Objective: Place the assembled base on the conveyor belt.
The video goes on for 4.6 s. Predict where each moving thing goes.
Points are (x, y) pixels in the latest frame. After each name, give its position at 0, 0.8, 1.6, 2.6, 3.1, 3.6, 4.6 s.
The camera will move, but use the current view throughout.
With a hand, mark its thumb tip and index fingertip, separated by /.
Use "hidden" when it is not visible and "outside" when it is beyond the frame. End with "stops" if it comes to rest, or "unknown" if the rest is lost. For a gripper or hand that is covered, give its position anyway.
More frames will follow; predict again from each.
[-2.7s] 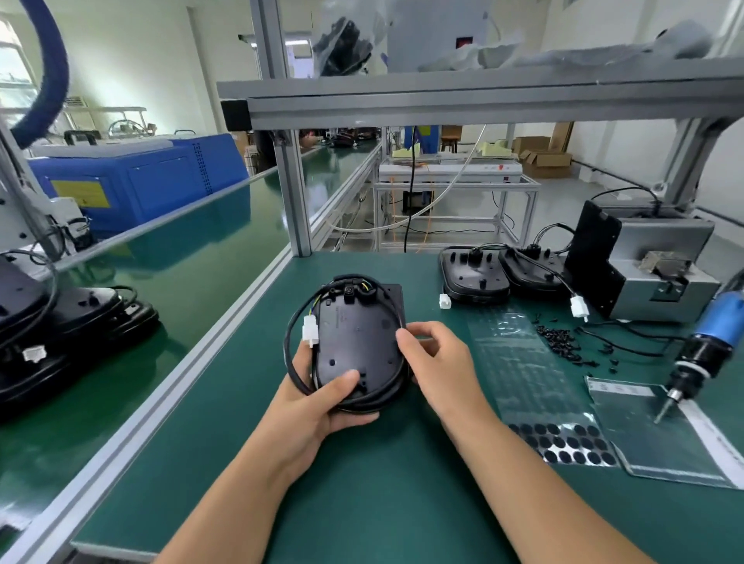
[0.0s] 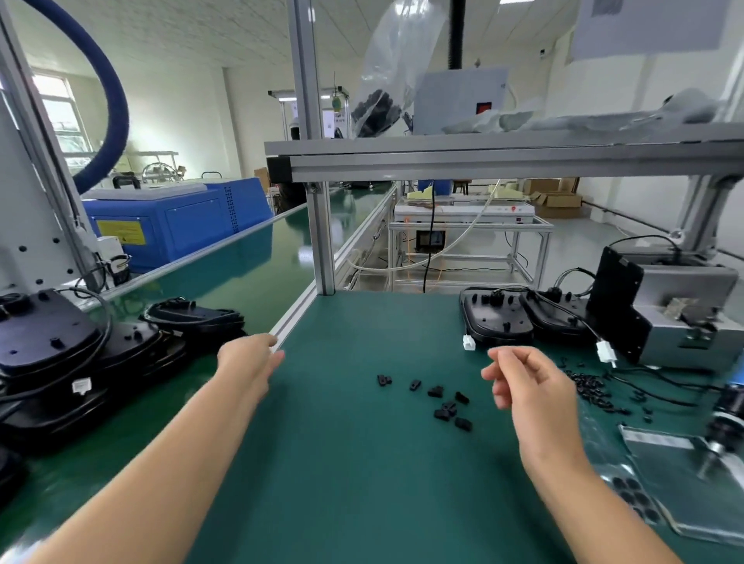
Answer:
black plastic base with cable: (495, 315) (495, 315) (493, 309) (469, 499) (490, 526) (496, 515) (495, 525)
left hand: (272, 340)/(267, 336) (449, 412)/(451, 397) (445, 401)/(454, 397) (443, 426)/(437, 406) (485, 461)/(455, 437) (448, 435)/(458, 409) (401, 464)/(422, 434)
right hand: (498, 354)/(485, 359) (566, 415)/(554, 426) (505, 315)/(511, 323) (638, 411)/(569, 456) (580, 385)/(557, 387) (602, 371)/(571, 362) (592, 363)/(562, 358)

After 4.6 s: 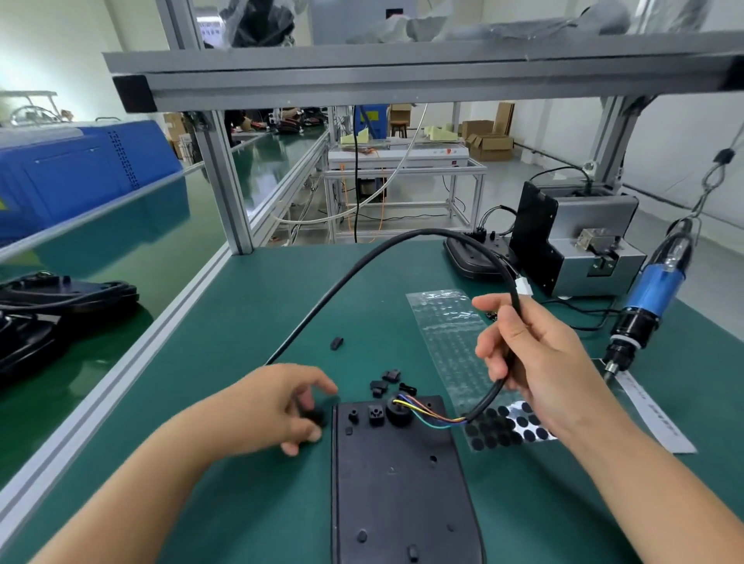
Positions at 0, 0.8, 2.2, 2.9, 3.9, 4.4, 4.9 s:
black plastic base with cable: (403, 486) (401, 479) (405, 480) (403, 473) (386, 468) (389, 482) (400, 478)
small black cable clamp: (336, 343) (336, 343) (336, 343) (336, 343) (336, 307) (336, 275) (370, 378)
left hand: (317, 432)/(339, 397) (405, 338)/(389, 284) (166, 215)/(186, 220) (203, 335)/(180, 367) (339, 327)/(343, 327) (322, 264)/(348, 265) (360, 365)/(379, 371)
right hand: (501, 305)/(472, 303) (496, 302)/(471, 303) (255, 259)/(312, 276) (472, 374)/(431, 369) (387, 379)/(394, 374) (372, 394)/(355, 387) (383, 398)/(372, 392)

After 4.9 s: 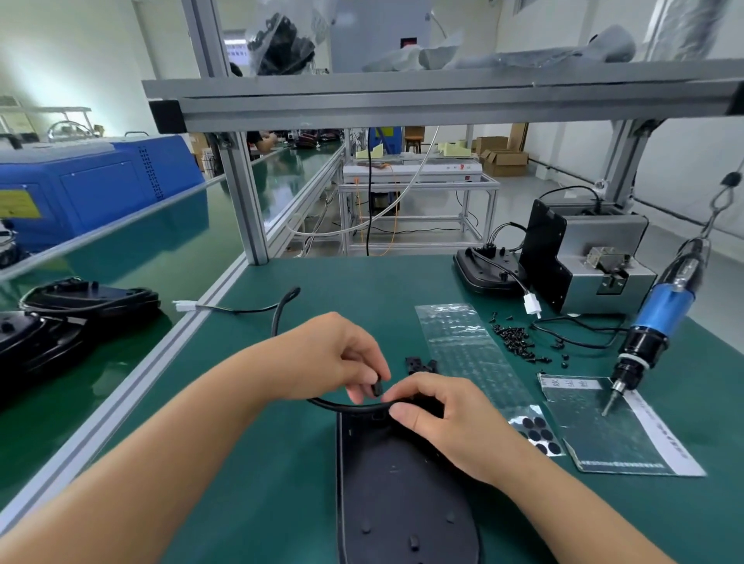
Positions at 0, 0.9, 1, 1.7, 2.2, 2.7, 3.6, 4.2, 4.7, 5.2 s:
black plastic base with cable: (405, 488) (408, 493) (410, 493) (417, 508) (415, 490) (415, 490) (415, 490) (415, 490) (415, 490) (395, 492)
blue and black electric screwdriver: (663, 309) (663, 309) (663, 309) (663, 309) (663, 309) (663, 309) (675, 295) (690, 270) (687, 269) (624, 250)
small black cable clamp: (377, 387) (380, 403) (384, 410) (383, 421) (385, 427) hidden hidden hidden hidden (384, 427)
small black screw: hidden hidden hidden hidden hidden hidden hidden (510, 372) (527, 379) (505, 398)
left hand: (368, 374)/(386, 381) (374, 395)/(390, 392) (376, 400)/(393, 394) (378, 414)/(385, 407) (385, 389)/(389, 383) (516, 340)/(516, 344) (543, 342)/(545, 342) (534, 372)/(546, 357) (548, 376)/(554, 338) (399, 402)/(392, 410)
right hand: (389, 407)/(379, 401) (388, 406)/(380, 400) (389, 407)/(381, 399) (389, 410)/(387, 415) (446, 346)/(434, 349) (708, 285)/(691, 287) (654, 288)/(632, 304) (674, 264)/(637, 268) (671, 265)/(633, 266) (595, 261)/(595, 230)

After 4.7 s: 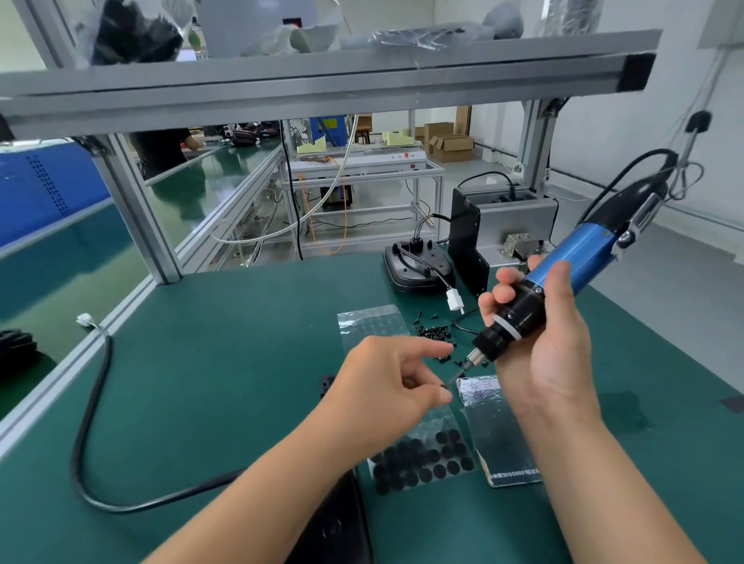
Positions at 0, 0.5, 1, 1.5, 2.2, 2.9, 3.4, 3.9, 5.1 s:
black plastic base with cable: (337, 523) (309, 534) (327, 530) (348, 529) (345, 528) (348, 531) (341, 533) (345, 538) (300, 534)
blue and black electric screwdriver: (572, 262) (499, 250) (312, 270) (267, 298) (216, 335) (222, 333) (235, 337) (386, 188) (558, 304)
small black cable clamp: hidden (253, 485) (238, 481) (232, 490) (224, 490) (228, 493) (220, 497) (204, 480) (204, 480)
small black screw: (445, 385) (417, 414) (296, 465) (279, 479) (269, 483) (275, 484) (275, 488) (275, 492) hidden
left hand: (449, 390)/(455, 346) (279, 448)/(276, 456) (257, 465)/(261, 466) (262, 467)/(265, 476) (265, 463)/(255, 484) (273, 456)/(257, 482) (272, 458)/(250, 486) (273, 458)/(262, 482) (428, 472)/(397, 421)
right hand: (557, 259)/(525, 261) (472, 265)/(471, 228) (328, 247)/(281, 260) (274, 290)/(243, 259) (208, 331)/(177, 284) (224, 322)/(182, 335) (254, 307)/(179, 363) (425, 149)/(338, 224) (419, 445)/(408, 419)

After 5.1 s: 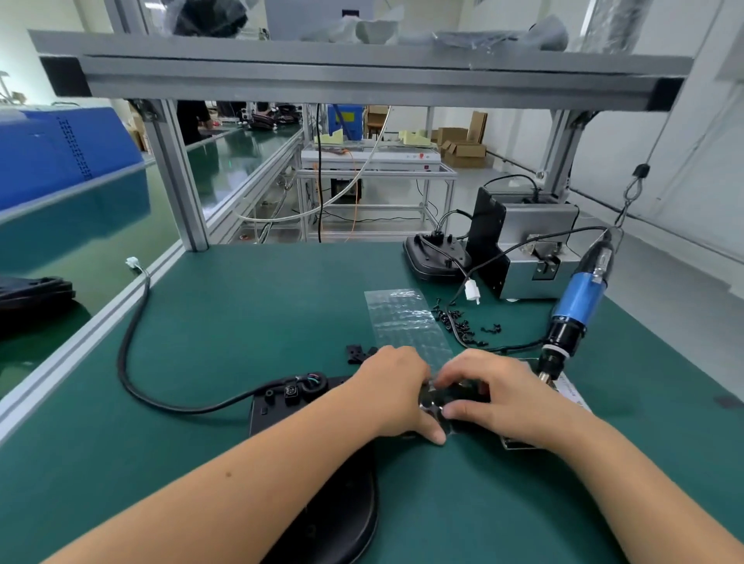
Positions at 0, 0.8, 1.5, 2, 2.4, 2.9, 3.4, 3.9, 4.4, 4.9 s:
black plastic base with cable: (325, 477) (325, 477) (325, 477) (325, 477) (328, 482) (330, 481) (331, 480) (332, 474) (294, 493) (313, 481)
round black sticker: hidden (427, 395) (434, 398) (404, 396) (339, 425) (340, 427) hidden hidden hidden hidden
left hand: (449, 433)/(419, 389) (436, 410)/(427, 383) (437, 410)/(423, 384) (372, 321)/(372, 297) (315, 348)/(322, 344) (315, 345)/(323, 354) (316, 345)/(317, 367) (121, 379)/(109, 381) (247, 347)/(242, 348) (288, 344)/(313, 289)
right hand: (441, 409)/(432, 387) (425, 402)/(437, 397) (430, 384)/(431, 385) (398, 393)/(400, 398) (332, 418)/(331, 424) (333, 423)/(330, 424) (328, 423)/(339, 387) (346, 419)/(352, 398) (342, 276)/(327, 301) (339, 399)/(301, 371)

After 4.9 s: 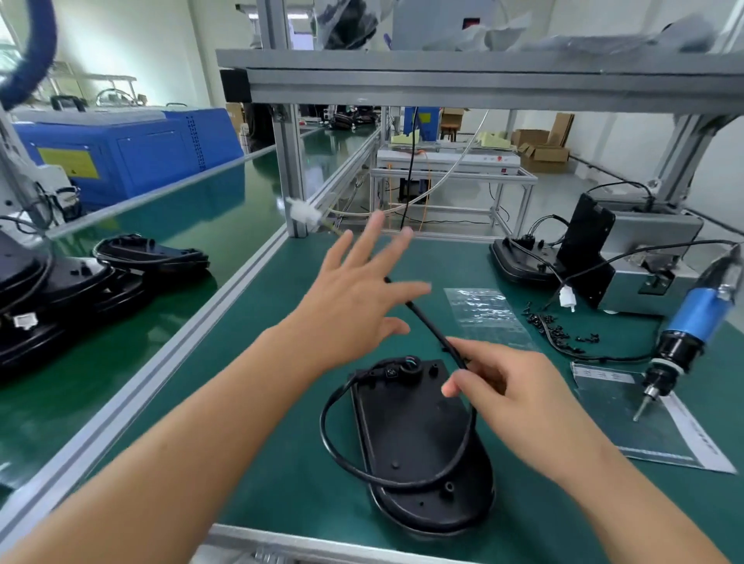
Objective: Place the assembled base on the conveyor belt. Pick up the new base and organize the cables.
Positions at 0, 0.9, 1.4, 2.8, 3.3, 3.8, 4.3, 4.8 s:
black plastic base with cable: (421, 444) (304, 339) (93, 273) outside hidden hidden hidden hidden
black plastic base with cable: (527, 262) (527, 262) (527, 262) (527, 262) (527, 262) (534, 259) (522, 262) (478, 196)
left hand: (404, 321)/(431, 276) (287, 352)/(284, 334) (81, 285)/(49, 261) outside (357, 293)/(356, 286) (542, 245)/(505, 269) (539, 247)/(514, 257) (480, 184)/(481, 194)
right hand: (455, 374)/(428, 344) (357, 304)/(338, 289) (275, 313)/(260, 318) (291, 310)/(270, 318) (514, 294)/(493, 297) (612, 292)/(589, 286) (594, 289)/(578, 283) (582, 291)/(565, 289)

